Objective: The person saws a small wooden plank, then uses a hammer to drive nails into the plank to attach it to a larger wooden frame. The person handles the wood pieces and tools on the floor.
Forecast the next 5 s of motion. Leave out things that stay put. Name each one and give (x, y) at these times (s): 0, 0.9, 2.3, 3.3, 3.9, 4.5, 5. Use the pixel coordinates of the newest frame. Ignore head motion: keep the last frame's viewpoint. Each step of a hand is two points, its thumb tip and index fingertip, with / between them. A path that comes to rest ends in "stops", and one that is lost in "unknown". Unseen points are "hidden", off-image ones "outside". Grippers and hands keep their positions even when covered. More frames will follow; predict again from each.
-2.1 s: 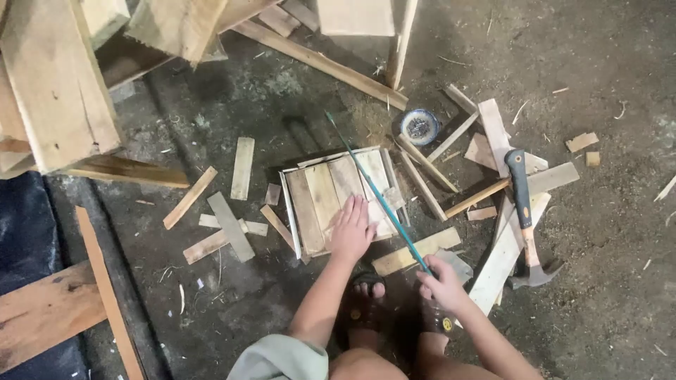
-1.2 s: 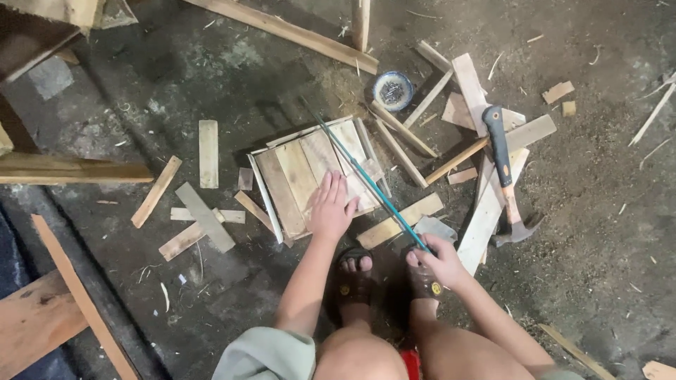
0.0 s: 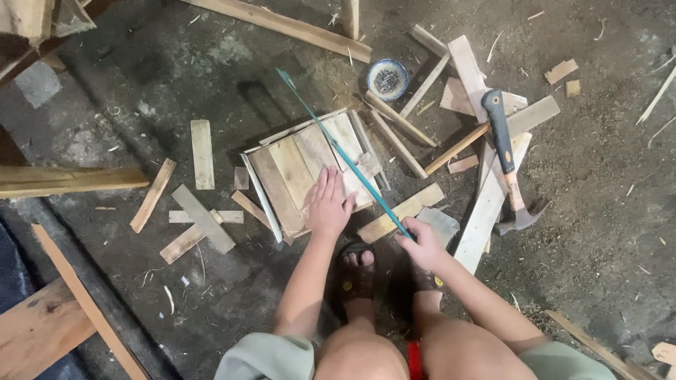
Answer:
teal hacksaw: (351, 164) (358, 166) (346, 158) (351, 157) (357, 174) (360, 179) (368, 194)
right hand: (395, 236)/(405, 239) (410, 235)/(418, 251) (400, 225)/(408, 236) (400, 235)/(408, 247) (409, 246)/(419, 256) (408, 254)/(416, 266) (416, 270)/(427, 281)

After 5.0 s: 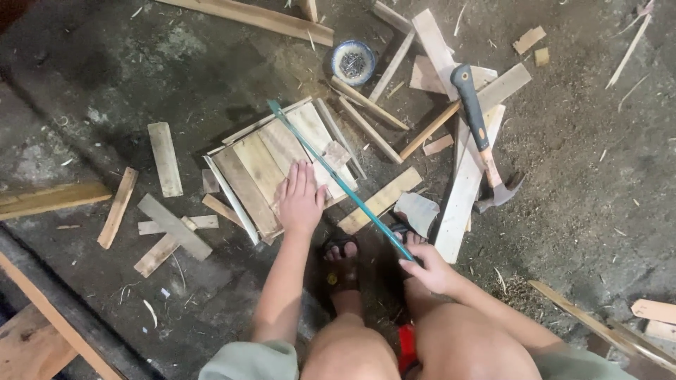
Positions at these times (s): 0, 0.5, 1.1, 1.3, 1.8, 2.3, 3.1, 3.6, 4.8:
teal hacksaw: (343, 186) (329, 154) (345, 182) (343, 181) (331, 155) (325, 143) (325, 146) (319, 152) (317, 153)
right hand: (397, 259)/(409, 270) (379, 224)/(391, 240) (400, 252)/(408, 261) (400, 251)/(407, 259) (374, 220)/(382, 232) (377, 221)/(385, 235) (378, 225)/(387, 233) stops

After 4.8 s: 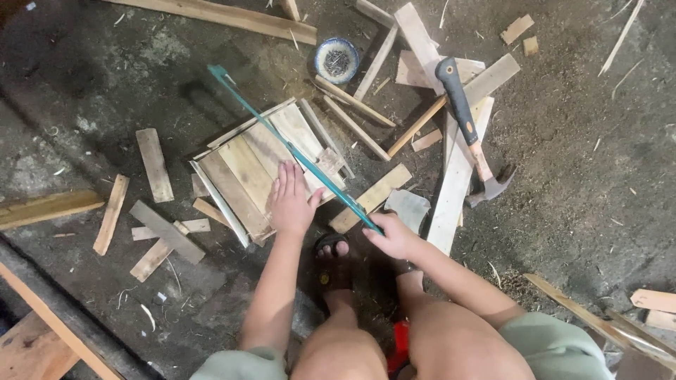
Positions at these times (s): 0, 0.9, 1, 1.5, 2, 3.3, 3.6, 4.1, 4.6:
teal hacksaw: (301, 157) (301, 156) (302, 157) (309, 152) (298, 158) (336, 188) (338, 184) (324, 174) (301, 153)
right hand: (364, 230)/(378, 238) (365, 229)/(379, 237) (365, 230)/(379, 238) (367, 230)/(377, 239) (360, 231)/(376, 238) (400, 253)/(411, 261) (404, 251)/(414, 260) (382, 237)/(393, 248) (367, 217)/(377, 227)

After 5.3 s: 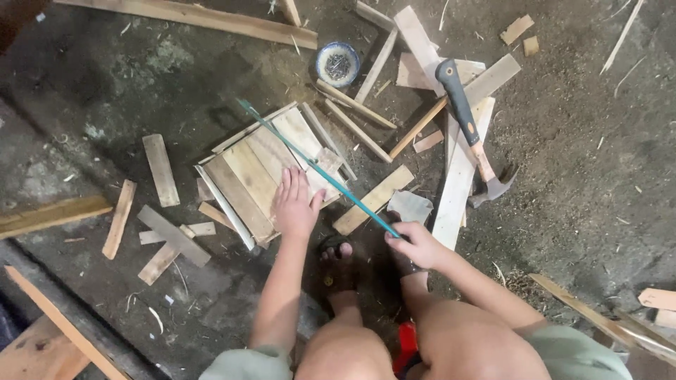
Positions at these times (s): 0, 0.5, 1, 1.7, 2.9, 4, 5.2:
teal hacksaw: (322, 174) (306, 158) (333, 180) (302, 153) (308, 153) (310, 152) (357, 122)
right hand: (389, 241)/(396, 248) (373, 226)/(383, 233) (397, 243)/(406, 253) (363, 219)/(374, 229) (366, 224)/(376, 234) (369, 226)/(380, 237) (408, 220)/(411, 234)

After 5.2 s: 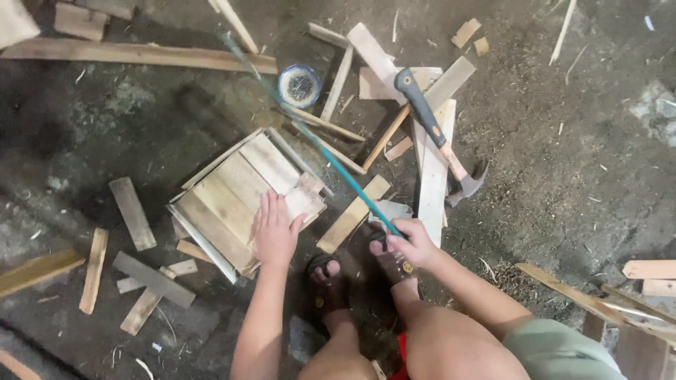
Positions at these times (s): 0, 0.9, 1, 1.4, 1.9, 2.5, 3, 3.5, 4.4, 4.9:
teal hacksaw: (320, 146) (437, 114) (445, 114) (476, 115) (470, 130) stops
small pale plank with saw notch: (288, 208) (285, 195) (273, 198) (237, 202) (234, 205) (230, 212) stops
L-shaped nailed wood piece with orange slat: (384, 140) (384, 140) (384, 140) (384, 140) (384, 140) (384, 140) (384, 140) (381, 135) (362, 153) (343, 207)
pale pinkish wooden slat: (376, 60) (376, 60) (376, 60) (376, 60) (376, 60) (376, 60) (376, 60) (376, 60) (326, 41) (226, 234)
left hand: (307, 215)/(279, 195) (288, 199)/(294, 189) (272, 207)/(276, 193) (231, 216)/(224, 202) (235, 220)/(220, 212) (232, 220)/(237, 231) (236, 218)/(243, 230) (248, 235)/(248, 234) (207, 265)/(212, 259) (296, 214)/(314, 184)
right hand: (385, 235)/(391, 248) (445, 205)/(446, 225) (451, 204)/(451, 224) (465, 197)/(475, 211) (459, 201)/(473, 203) (460, 202)/(475, 201) (451, 177)/(461, 176) (367, 146)/(370, 155) (358, 180)/(358, 177) (354, 234)/(356, 228)

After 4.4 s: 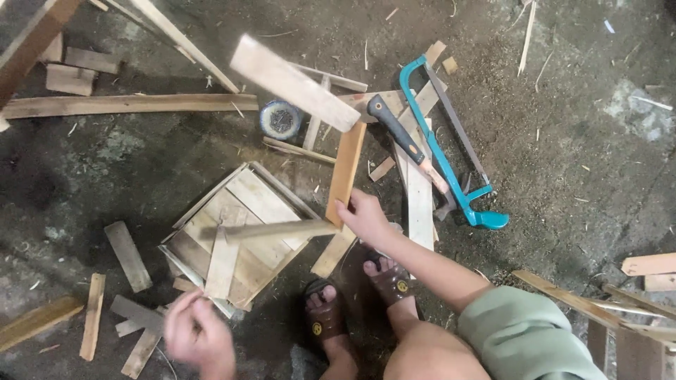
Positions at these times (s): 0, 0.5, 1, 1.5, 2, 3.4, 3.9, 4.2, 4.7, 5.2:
L-shaped nailed wood piece with orange slat: (342, 179) (323, 237) (333, 260) (342, 347) (409, 291) (342, 292) (337, 312) (341, 315) (343, 322) (341, 309)
pale pinkish wooden slat: (296, 83) (209, 274) (233, 317) outside (194, 379) (206, 329) stops
left hand: (200, 303)/(204, 297) (269, 246)/(277, 218) (257, 308)/(242, 288) (287, 362)/(280, 337) outside/(182, 365) (265, 317)/(255, 288) (326, 321)/(325, 312) (326, 324)/(330, 318) (336, 321)/(335, 330) (310, 320)/(300, 308)
right hand: (340, 205)/(341, 202) (337, 258)/(338, 252) (351, 265)/(352, 234) (339, 375)/(314, 294) (413, 306)/(425, 244) (349, 328)/(344, 248) (342, 341)/(325, 271) (342, 344)/(325, 274) (340, 355)/(322, 279) (349, 343)/(333, 269)

